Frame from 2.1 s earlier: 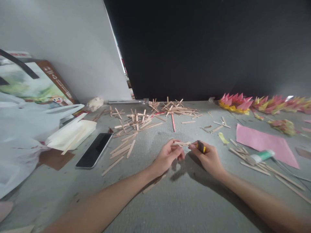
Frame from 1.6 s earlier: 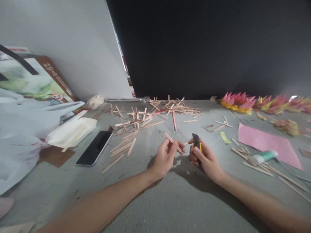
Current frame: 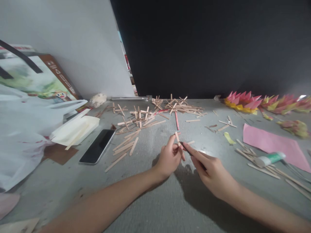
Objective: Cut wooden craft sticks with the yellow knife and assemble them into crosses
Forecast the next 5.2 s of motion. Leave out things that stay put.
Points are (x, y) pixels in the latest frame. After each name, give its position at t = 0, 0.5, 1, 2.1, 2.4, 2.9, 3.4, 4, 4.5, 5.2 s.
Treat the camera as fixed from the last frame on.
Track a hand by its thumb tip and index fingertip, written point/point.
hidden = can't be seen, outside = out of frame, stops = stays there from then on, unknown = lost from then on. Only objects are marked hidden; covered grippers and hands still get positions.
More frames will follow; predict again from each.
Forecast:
right hand: (194, 160)/(185, 144) (194, 161)/(184, 145) (195, 161)/(185, 144) (195, 166)/(184, 147) (196, 166)/(184, 146) (196, 169)/(183, 146) (204, 173)/(185, 147) (198, 167)/(184, 145) stops

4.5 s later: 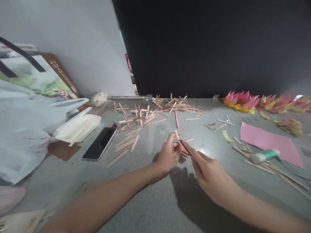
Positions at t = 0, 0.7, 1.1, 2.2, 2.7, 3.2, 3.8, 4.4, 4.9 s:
right hand: (196, 163)/(183, 142) (196, 162)/(184, 142) (195, 163)/(183, 144) (195, 162)/(183, 143) (194, 166)/(183, 144) (195, 167)/(183, 145) (196, 168)/(182, 146) stops

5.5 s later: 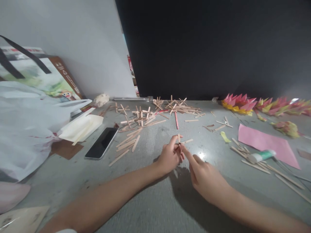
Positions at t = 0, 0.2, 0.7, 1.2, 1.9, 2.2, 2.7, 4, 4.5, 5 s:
yellow and black utility knife: (190, 162) (190, 162) (191, 161) (192, 160) (189, 152) (189, 152) (189, 154) (193, 162) (196, 144) (199, 142)
left hand: (184, 147)/(185, 140) (185, 146)/(184, 141) (185, 146)/(185, 140) (181, 139)/(174, 128) (184, 143)/(176, 128) (183, 143)/(177, 128) (183, 143)/(178, 129) (182, 141)/(174, 127) (184, 141)/(176, 128) (184, 140)/(179, 144)
right hand: (195, 169)/(182, 146) (194, 168)/(182, 145) (205, 174)/(184, 147) (200, 171)/(184, 144) (195, 159)/(183, 141) (195, 159)/(183, 141) (194, 162)/(182, 142) (191, 152)/(184, 141) (194, 145)/(189, 141) (192, 144)/(190, 144)

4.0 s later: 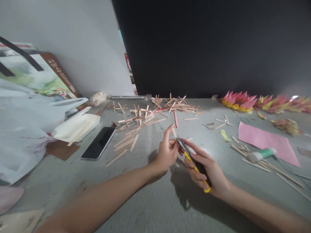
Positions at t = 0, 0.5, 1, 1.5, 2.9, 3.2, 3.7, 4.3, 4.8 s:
yellow and black utility knife: (193, 162) (196, 143) (198, 141) (200, 141) (198, 143) (198, 144) (199, 142) (204, 140) (204, 141)
wooden craft stick: (175, 136) (177, 136) (180, 135) (187, 146) (190, 153) (186, 144) (183, 142) (189, 147) (190, 147)
left hand: (182, 141)/(173, 126) (184, 140)/(175, 127) (184, 139)/(178, 143) (191, 148)/(186, 151) (192, 151)/(191, 144) (191, 148)/(187, 147) (185, 142)/(178, 145) (189, 145)/(188, 154) (186, 142)/(183, 156)
right hand: (191, 152)/(183, 140) (194, 145)/(188, 140) (192, 143)/(190, 143) (189, 142)/(194, 151) (188, 145)/(190, 151) (187, 147)/(188, 151) (189, 143)/(188, 146) (194, 140)/(197, 148) (194, 140)/(197, 149)

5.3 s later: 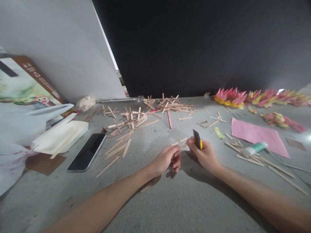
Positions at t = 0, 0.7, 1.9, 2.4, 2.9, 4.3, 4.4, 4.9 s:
yellow and black utility knife: (198, 140) (196, 144) (189, 150) stops
left hand: (180, 146)/(176, 157) (180, 147)/(177, 156) (181, 150)/(181, 159) (183, 150)/(181, 161) stops
right hand: (188, 142)/(191, 149) (194, 147)/(186, 137) (190, 150)/(180, 149) (190, 148)/(180, 148) (191, 148)/(180, 148) (191, 147)/(178, 145) stops

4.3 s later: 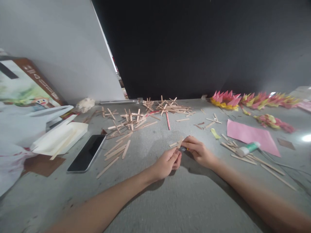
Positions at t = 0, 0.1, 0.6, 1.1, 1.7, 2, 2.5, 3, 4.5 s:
yellow and black utility knife: (186, 150) (186, 150) (185, 149) (185, 150) (186, 149) (186, 150) (185, 148) (191, 144) (189, 149)
wooden craft stick: (179, 144) (180, 144) (179, 144) (180, 144) (180, 144) (181, 144) (179, 143) (168, 135) (171, 144)
left hand: (181, 150)/(178, 160) (181, 150)/(178, 160) (181, 151)/(177, 161) (182, 151)/(179, 161) (181, 151)/(179, 161) (182, 151)/(179, 162) (179, 148)/(177, 158) (169, 139)/(170, 149) (169, 140)/(167, 150)
right hand: (188, 147)/(176, 146) (188, 147)/(176, 146) (187, 148)/(176, 146) (188, 148)/(176, 147) (188, 148)/(177, 147) (187, 148)/(177, 147) (187, 147)/(177, 145) (191, 145)/(184, 145) (179, 150)/(183, 158)

